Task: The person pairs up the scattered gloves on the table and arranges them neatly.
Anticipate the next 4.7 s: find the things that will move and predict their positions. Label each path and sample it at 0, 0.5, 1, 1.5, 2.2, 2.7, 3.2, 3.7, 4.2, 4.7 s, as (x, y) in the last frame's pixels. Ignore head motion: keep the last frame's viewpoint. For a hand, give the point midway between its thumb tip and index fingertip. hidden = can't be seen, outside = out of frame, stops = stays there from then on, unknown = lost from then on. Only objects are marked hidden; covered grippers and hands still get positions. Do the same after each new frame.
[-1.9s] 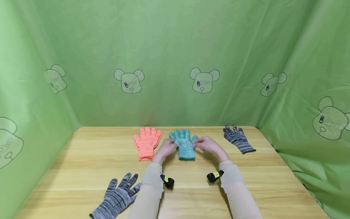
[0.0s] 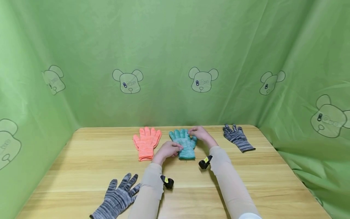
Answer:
right hand: (197, 131) (196, 132) (196, 134) (197, 132) (201, 136) stops

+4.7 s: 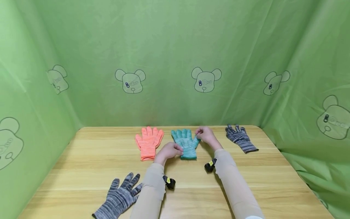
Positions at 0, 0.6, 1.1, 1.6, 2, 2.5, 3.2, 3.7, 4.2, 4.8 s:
left hand: (191, 152) (191, 150) (190, 148) (187, 145) (182, 143) (172, 143) (159, 148) (142, 154) (136, 167) (126, 186)
right hand: (205, 135) (206, 135) (209, 132) (217, 130) (223, 130) (231, 129) (237, 129) (239, 129) (240, 130) (243, 131)

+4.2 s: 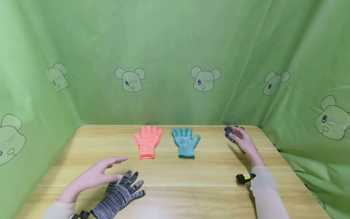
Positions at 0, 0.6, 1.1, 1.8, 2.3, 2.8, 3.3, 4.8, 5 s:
gray striped knit glove: (118, 196) (118, 196) (118, 196) (118, 197) (117, 197) (118, 196) (119, 194) (117, 190) (117, 189)
left hand: (134, 165) (124, 183) (122, 192) (125, 193) (125, 192) (126, 191) (126, 190) (125, 184) (124, 184)
right hand: (239, 130) (242, 131) (243, 134) (250, 140) (252, 144) (251, 143) (251, 144) (250, 146) (248, 147)

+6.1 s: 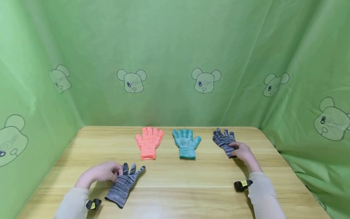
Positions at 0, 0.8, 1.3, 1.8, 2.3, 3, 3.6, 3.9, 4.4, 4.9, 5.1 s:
gray striped knit glove: (124, 184) (123, 180) (124, 178) (125, 175) (125, 173) (129, 166) (136, 157) (140, 154) (147, 150) (154, 147) (159, 145)
gray striped knit glove: (226, 142) (224, 142) (225, 142) (222, 143) (221, 143) (220, 143) stops
left hand: (128, 178) (127, 175) (128, 174) (129, 172) (129, 170) (133, 163) (139, 155) (143, 152) (149, 149) (157, 146) (161, 145)
right hand: (238, 149) (239, 146) (239, 147) (236, 148) (234, 148) (233, 148) (232, 148) stops

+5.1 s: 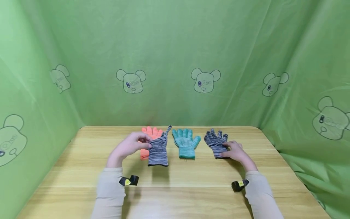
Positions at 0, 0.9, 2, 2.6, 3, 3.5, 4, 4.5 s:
gray striped knit glove: (158, 145) (172, 143) (183, 141) (189, 139) (194, 139) (199, 140) (203, 139) (207, 140)
left hand: (161, 145) (174, 143) (185, 141) (191, 139) (196, 139) (201, 139) (204, 139) (208, 139)
right hand: (229, 148) (229, 148) (229, 148) (229, 145) (231, 142) (232, 136) (230, 132) (229, 129)

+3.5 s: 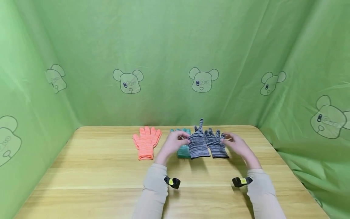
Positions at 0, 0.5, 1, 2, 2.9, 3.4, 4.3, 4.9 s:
gray striped knit glove: (197, 139) (201, 139) (205, 140) (210, 141) (213, 140) (216, 140) (219, 140) (219, 141)
left hand: (199, 139) (202, 139) (206, 139) (212, 139) (216, 137) (217, 136) stops
right hand: (230, 135) (229, 131) (227, 128) (224, 130) (226, 133) (229, 132) (235, 132) (236, 133)

